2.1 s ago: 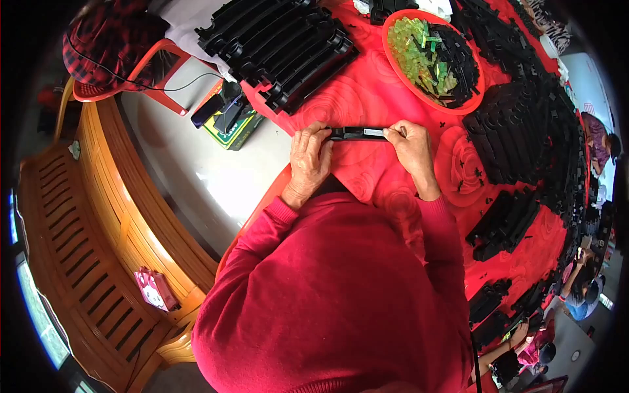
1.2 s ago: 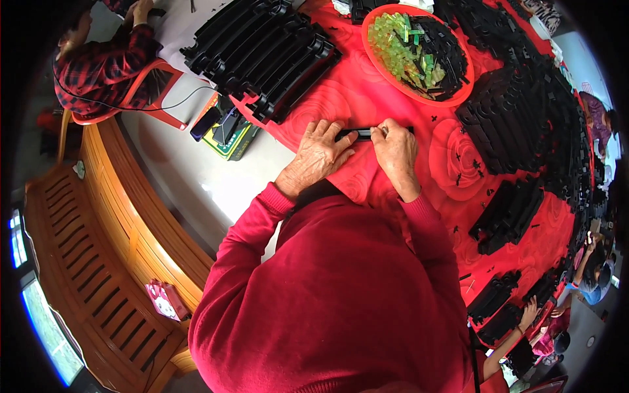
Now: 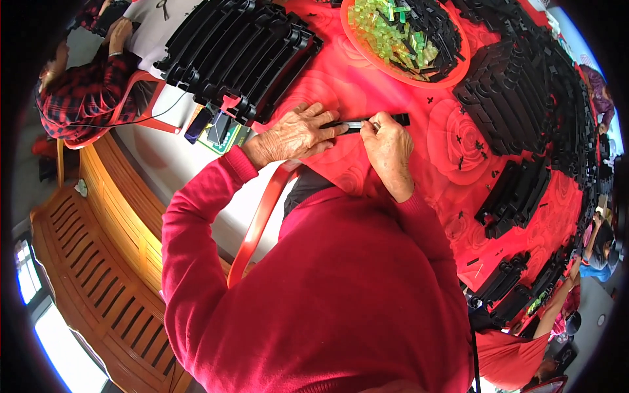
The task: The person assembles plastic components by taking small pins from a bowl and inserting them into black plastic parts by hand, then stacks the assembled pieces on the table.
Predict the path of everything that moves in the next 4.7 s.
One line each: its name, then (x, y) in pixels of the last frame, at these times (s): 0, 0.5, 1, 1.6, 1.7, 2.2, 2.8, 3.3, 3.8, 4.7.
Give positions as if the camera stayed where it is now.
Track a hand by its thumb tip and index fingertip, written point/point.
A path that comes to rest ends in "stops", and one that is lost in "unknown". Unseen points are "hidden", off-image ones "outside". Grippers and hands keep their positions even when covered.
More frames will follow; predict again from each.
long black plastic housing: (360, 125) (359, 125) (364, 122) (366, 122) (364, 122) (364, 122) (369, 122) (365, 120) (360, 121) (379, 136)
thin metal hand tool: hidden hidden hidden hidden (398, 147) (377, 119) (373, 119) (375, 116) (416, 154) (403, 154)
left hand: (329, 145)/(345, 126) (329, 145)/(347, 126) (334, 140)/(354, 119) (333, 138)/(362, 119) (332, 137)/(362, 119) (335, 137)/(367, 122) (339, 143)/(368, 122) (342, 139)/(372, 118) (337, 140)/(331, 109) (358, 165)/(350, 147)
right hand: (365, 123)/(374, 126) (362, 125)/(372, 124) (371, 125)/(376, 122) (408, 121)/(399, 119) (433, 115)/(412, 112) (410, 98)/(399, 88) (400, 93)/(391, 88) (399, 91)/(390, 85) (428, 121)/(424, 117) (415, 108)/(410, 106)

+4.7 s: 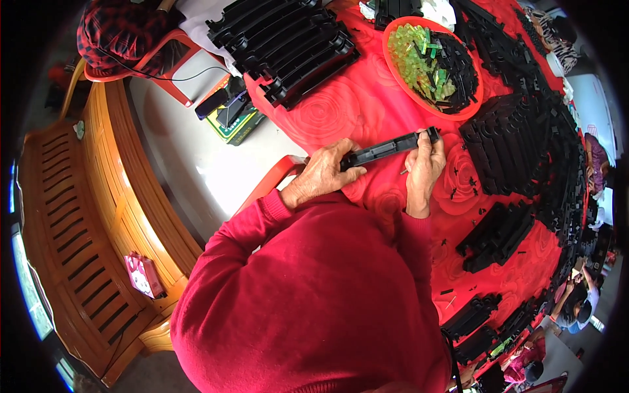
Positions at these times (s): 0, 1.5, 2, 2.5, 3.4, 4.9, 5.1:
long black plastic housing: (387, 149) (397, 161) (367, 143) (361, 143) (366, 145) stops
thin metal hand tool: (404, 172) hidden (412, 181) (387, 155) (382, 186) (383, 165) (384, 159)
left hand: (362, 170)/(359, 153) (384, 164)/(383, 175) (357, 145)/(347, 133) (343, 162)/(349, 146) (342, 159)/(357, 143) (343, 158)/(369, 143) (342, 159)/(367, 145)
right hand: (425, 132)/(420, 130) (421, 151)/(427, 138) (431, 146)/(424, 143) (379, 155)/(374, 141) (382, 152)/(373, 143) (376, 157)/(374, 143) (382, 153)/(376, 141)

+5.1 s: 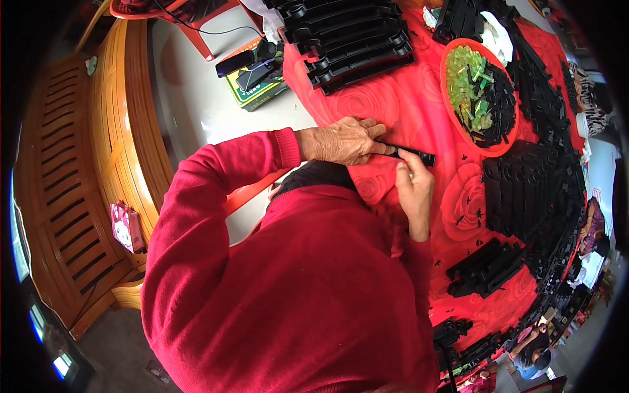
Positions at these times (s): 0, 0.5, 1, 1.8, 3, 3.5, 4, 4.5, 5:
long black plastic housing: (394, 151) (398, 151) (397, 150) (396, 151) (355, 49) (362, 55) stops
thin metal hand tool: (407, 169) (413, 154) (405, 149) hidden (408, 193) (405, 194) (441, 204) hidden hidden
left hand: (365, 158)/(394, 151) (364, 157)/(391, 150) (363, 158)/(390, 149) (365, 159)/(391, 151) (344, 63)/(348, 51) (352, 67)/(356, 40) (385, 158)/(392, 151) (382, 157)/(388, 150) (381, 156)/(387, 149)
right hand: (406, 164)/(404, 150) (457, 144)/(447, 128) (442, 139)/(436, 126) (432, 136)/(424, 127) (441, 177)/(437, 173) (436, 175)/(433, 173) (441, 186)/(440, 183) (482, 284)/(485, 292) (486, 287)/(482, 293)

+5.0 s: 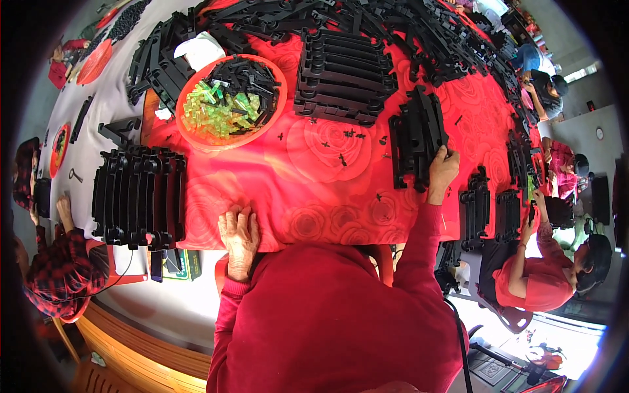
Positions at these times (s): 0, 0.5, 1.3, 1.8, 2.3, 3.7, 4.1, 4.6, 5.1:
long black plastic housing: (438, 123) (455, 129) (269, 185) (253, 188) stops
thin metal hand tool: hidden hidden hidden hidden hidden hidden (261, 191) (263, 195) (282, 183)
long black plastic housing: (426, 122) (428, 126) (376, 140) stops
left hand: (251, 215)/(247, 208) (252, 214)/(248, 208) (239, 222)/(228, 210) (240, 211)/(223, 198) (240, 211)/(224, 199) (251, 210)/(241, 199) (252, 209)/(241, 198) (249, 209)/(242, 197) (245, 210)/(242, 196)
right hand: (441, 145)/(448, 150) (451, 153)/(457, 162) (301, 149)/(311, 158) (301, 141)/(302, 136) (264, 108)/(265, 101) (252, 189)/(254, 184) (256, 193)/(255, 183) (260, 199)/(256, 184) (260, 199)/(254, 188)

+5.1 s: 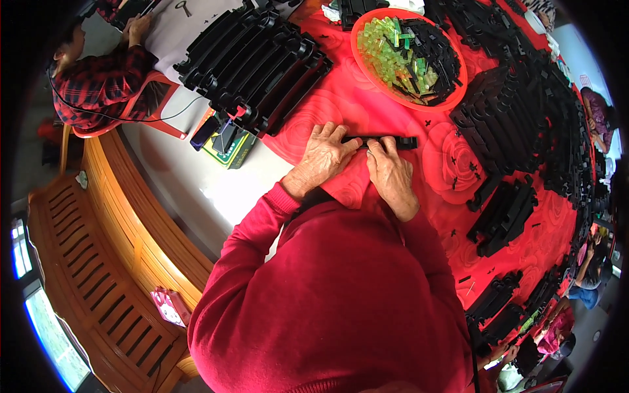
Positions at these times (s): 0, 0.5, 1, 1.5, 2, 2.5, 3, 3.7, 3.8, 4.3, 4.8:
long black plastic housing: (371, 141) (363, 143) (360, 144) (360, 147) (382, 146) (361, 142) (362, 143) (363, 144) (360, 143) (360, 143) (352, 145)
thin metal hand tool: (402, 160) (429, 165) (365, 146) (357, 149) hidden hidden hidden hidden hidden hidden hidden
small flat black strip: hidden hidden hidden hidden hidden hidden hidden hidden (367, 130) (360, 157) (366, 143)
left hand: (349, 153)/(356, 140) (340, 158)/(344, 144) (342, 156)/(350, 144) (343, 157)/(348, 148) (338, 157)/(344, 148) (341, 154)/(349, 139) (333, 156)/(338, 139) (347, 151)/(343, 136) (351, 148)/(348, 136) (350, 158)/(349, 160) (317, 153)/(315, 144)
right hand: (369, 155)/(371, 142) (436, 149)/(426, 141) (398, 122)/(380, 115) (375, 122)/(361, 119) (356, 122)/(345, 118) (412, 80)/(415, 81) (415, 83)/(416, 81) (399, 101)/(402, 96) (380, 132)/(383, 128) (369, 157)/(376, 162) (378, 143)/(380, 146)

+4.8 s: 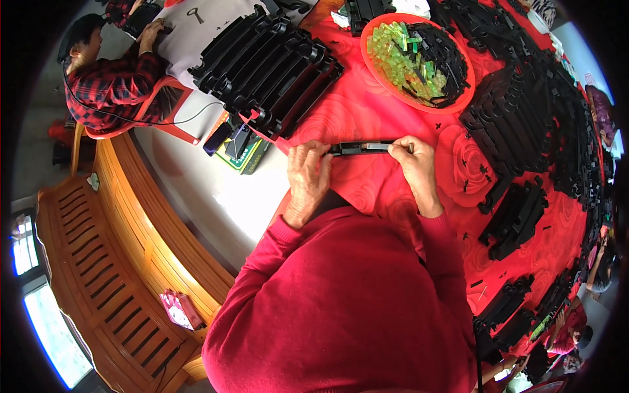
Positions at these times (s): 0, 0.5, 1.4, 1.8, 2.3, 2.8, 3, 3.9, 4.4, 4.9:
long black plastic housing: (364, 148) (372, 149) (373, 152) (376, 148) (375, 149) (380, 147) stops
left hand: (330, 157)/(328, 148) (354, 167)/(356, 150) (349, 167)/(360, 151) (346, 161)/(361, 146) (350, 163)/(363, 148) (356, 159)/(362, 147) (355, 159)/(361, 148) (357, 164)/(375, 148) stops
right hand: (389, 146)/(392, 150) (383, 146)/(386, 149) (382, 154)/(385, 151) (380, 161)/(382, 143) (385, 159)/(382, 150) (432, 127)/(423, 113) (422, 125)/(416, 111) (419, 126)/(413, 116) (414, 126)/(406, 120) (417, 126)/(412, 120)

